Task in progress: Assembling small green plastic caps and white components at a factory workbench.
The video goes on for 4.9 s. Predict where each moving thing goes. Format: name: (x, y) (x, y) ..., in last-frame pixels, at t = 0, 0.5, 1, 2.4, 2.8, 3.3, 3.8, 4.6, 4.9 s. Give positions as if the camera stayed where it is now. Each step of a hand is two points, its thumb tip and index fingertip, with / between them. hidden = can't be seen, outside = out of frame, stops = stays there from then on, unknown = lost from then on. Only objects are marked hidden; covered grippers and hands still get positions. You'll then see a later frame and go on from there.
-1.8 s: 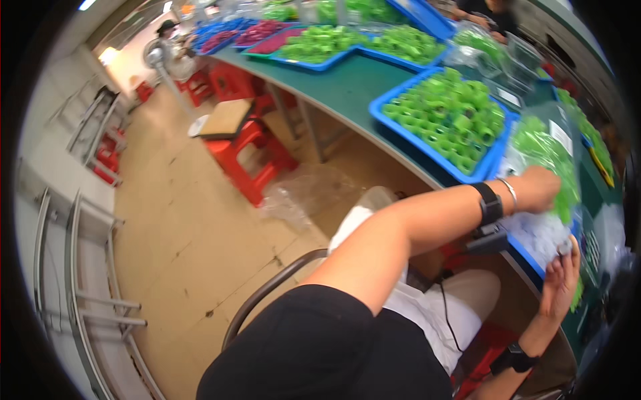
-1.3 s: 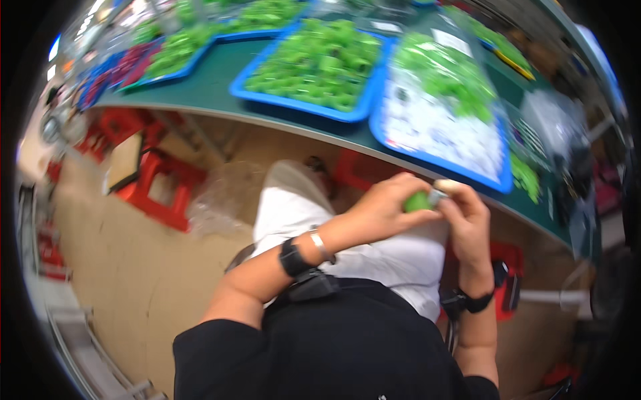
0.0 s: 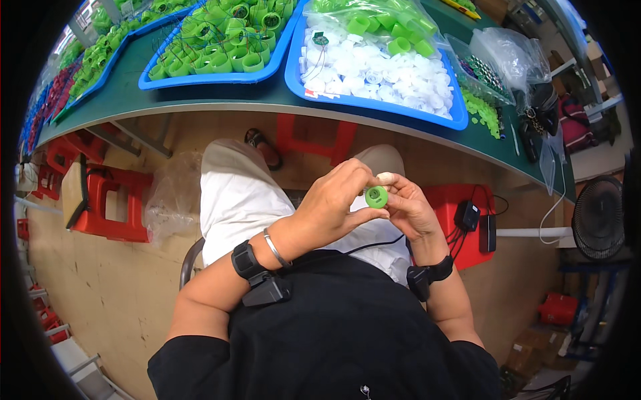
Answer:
green plastic cap: (377, 197) (377, 201) (375, 196) (366, 189) (375, 191) (375, 203) (377, 210) (372, 230) (372, 203)
left hand: (382, 212)/(380, 184) (389, 214)/(372, 192) (379, 206)/(373, 183) (372, 206)/(375, 183) (381, 209)/(385, 181) (378, 217)/(382, 195) (383, 229)/(387, 208) (376, 240)/(381, 222) (378, 220)/(379, 196)
right hand: (387, 195)/(377, 180) (386, 198)/(377, 178) (387, 189)/(372, 168) (476, 120)/(479, 119) (396, 189)/(391, 188) (385, 197)/(387, 197) (381, 205)/(384, 188) (378, 219)/(368, 212) (386, 204)/(389, 193)

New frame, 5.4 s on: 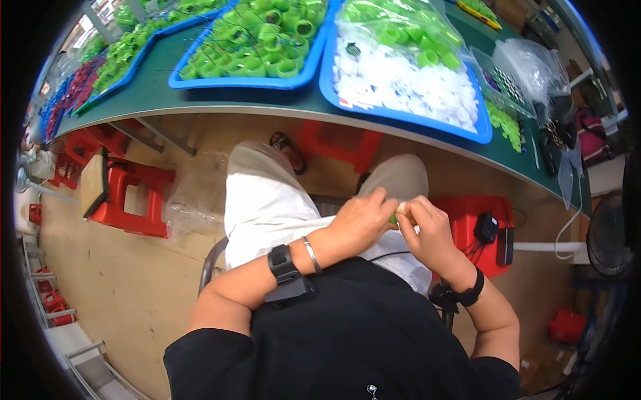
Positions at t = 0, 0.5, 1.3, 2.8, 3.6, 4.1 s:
green plastic cap: (394, 217) (391, 209) (385, 194) hidden hidden hidden
green plastic cap: hidden hidden hidden hidden (424, 88) (394, 190)
white component with circuit board and wires: (353, 49) (353, 49) (353, 49) (473, 114) (454, 148) (410, 189)
left hand: (392, 225)/(394, 205) (387, 200)/(387, 187) (384, 203)/(388, 182) (427, 64)/(423, 54) (436, 98)/(429, 82) (407, 203)/(408, 177)
right hand: (401, 213)/(406, 213) (398, 198)/(404, 197) (393, 193)/(398, 192) (485, 109)/(477, 106) (463, 143)/(453, 140) (418, 185)/(415, 176)

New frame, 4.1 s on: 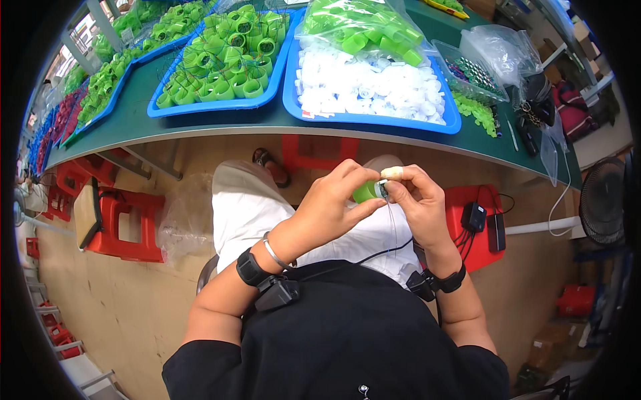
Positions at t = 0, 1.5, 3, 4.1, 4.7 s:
green plastic cap: (367, 192) (382, 204) (379, 200) (373, 199) (372, 199)
left hand: (380, 203)/(379, 178) (383, 220)/(395, 180) (382, 213)/(378, 190) (377, 208)/(370, 194) (379, 208)/(371, 190)
right hand: (390, 184)/(386, 176) (394, 193)/(383, 182) (392, 199)/(374, 185) (385, 196)/(374, 179) (386, 198)/(373, 181)

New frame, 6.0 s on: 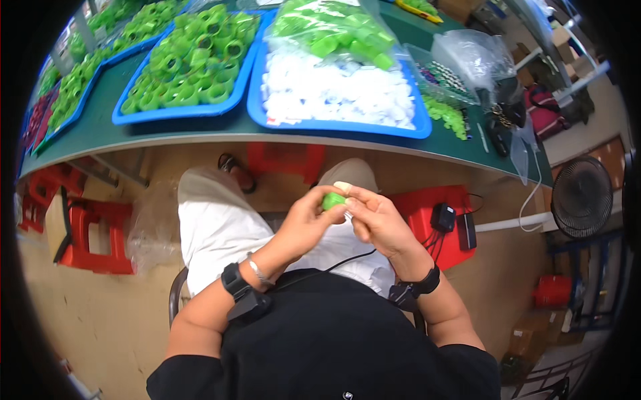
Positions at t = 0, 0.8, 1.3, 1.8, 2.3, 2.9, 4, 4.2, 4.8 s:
green plastic cap: (334, 202) (321, 193) (320, 201) (321, 203) (325, 200) (338, 208) (328, 202) (330, 203) (316, 195)
black marker pen: (467, 123) (467, 123) (467, 123) hidden hidden hidden hidden hidden (352, 209)
left hand: (341, 207)/(343, 192) (312, 176)/(336, 191) (312, 174)/(330, 202) (315, 178)/(337, 200) (340, 198)/(341, 199) (350, 219)/(349, 200) (346, 214)/(339, 194) (346, 214)/(340, 194) (306, 176)/(330, 188)
right hand: (350, 202)/(338, 189) (485, 122)/(490, 118) (471, 120)/(477, 123) (473, 122)/(476, 120) (469, 119)/(477, 115) (492, 125)/(489, 122) (473, 123)/(478, 117) (481, 124)/(484, 118) (376, 220)/(372, 201)

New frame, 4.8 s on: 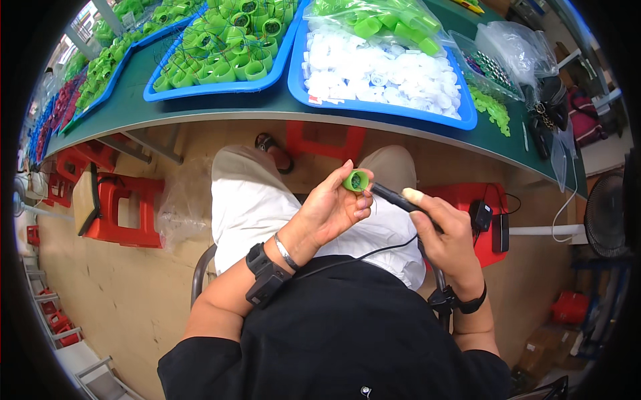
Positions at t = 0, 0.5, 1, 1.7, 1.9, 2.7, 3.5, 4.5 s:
green plastic cap: (356, 181) (357, 190) (340, 182) (346, 187) (352, 186) (365, 190) (378, 194) (377, 202)
black marker pen: (394, 198) (374, 199) (358, 189) (518, 123) hidden hidden (509, 122) (509, 122)
small green plastic insert: hidden hidden hidden hidden hidden (483, 97) (389, 185) hidden
left hand: (346, 160)/(370, 175) (354, 168)/(365, 187) (338, 158)/(345, 177) (347, 171)/(354, 185) (359, 179)/(364, 184) (376, 202)/(377, 187) (391, 207)/(387, 184) (385, 213)/(377, 192)
right hand: (416, 212)/(413, 192) (388, 211)/(389, 195) (372, 206)/(377, 186) (517, 128)/(523, 118) (495, 106)/(494, 98) (485, 103)/(483, 97) (399, 190)/(401, 185) (386, 203)/(390, 198)

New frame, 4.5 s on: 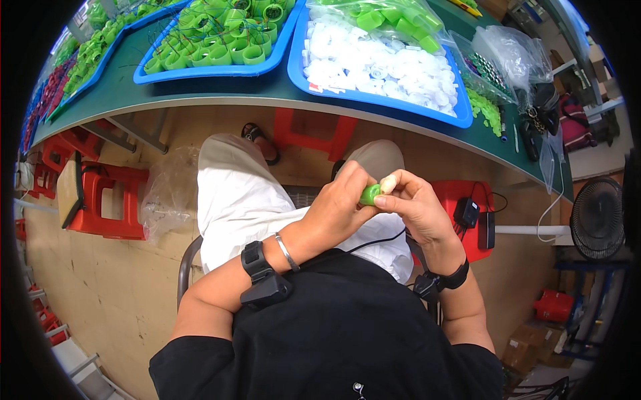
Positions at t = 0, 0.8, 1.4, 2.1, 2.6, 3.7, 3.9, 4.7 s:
green plastic cap: (371, 195) (369, 229) (367, 196) (364, 203) (357, 196) (351, 207) (349, 202) (345, 129)
black marker pen: (503, 120) (503, 120) (503, 120) (503, 117) (533, 123) (368, 214) (368, 207) hidden
left hand: (377, 206)/(370, 185) (374, 235)/(371, 220) (379, 209)/(373, 189) (372, 216)/(363, 195) (375, 206)/(367, 193) (366, 204)/(349, 199) (368, 205)/(353, 198) (353, 142)/(354, 109)
right hand: (380, 197)/(384, 191) (371, 222)/(372, 211) (393, 195)/(390, 187) (504, 123)/(508, 118) (531, 144)/(529, 139) (386, 225)/(384, 208) (390, 219)/(384, 196) (509, 132)/(511, 121)

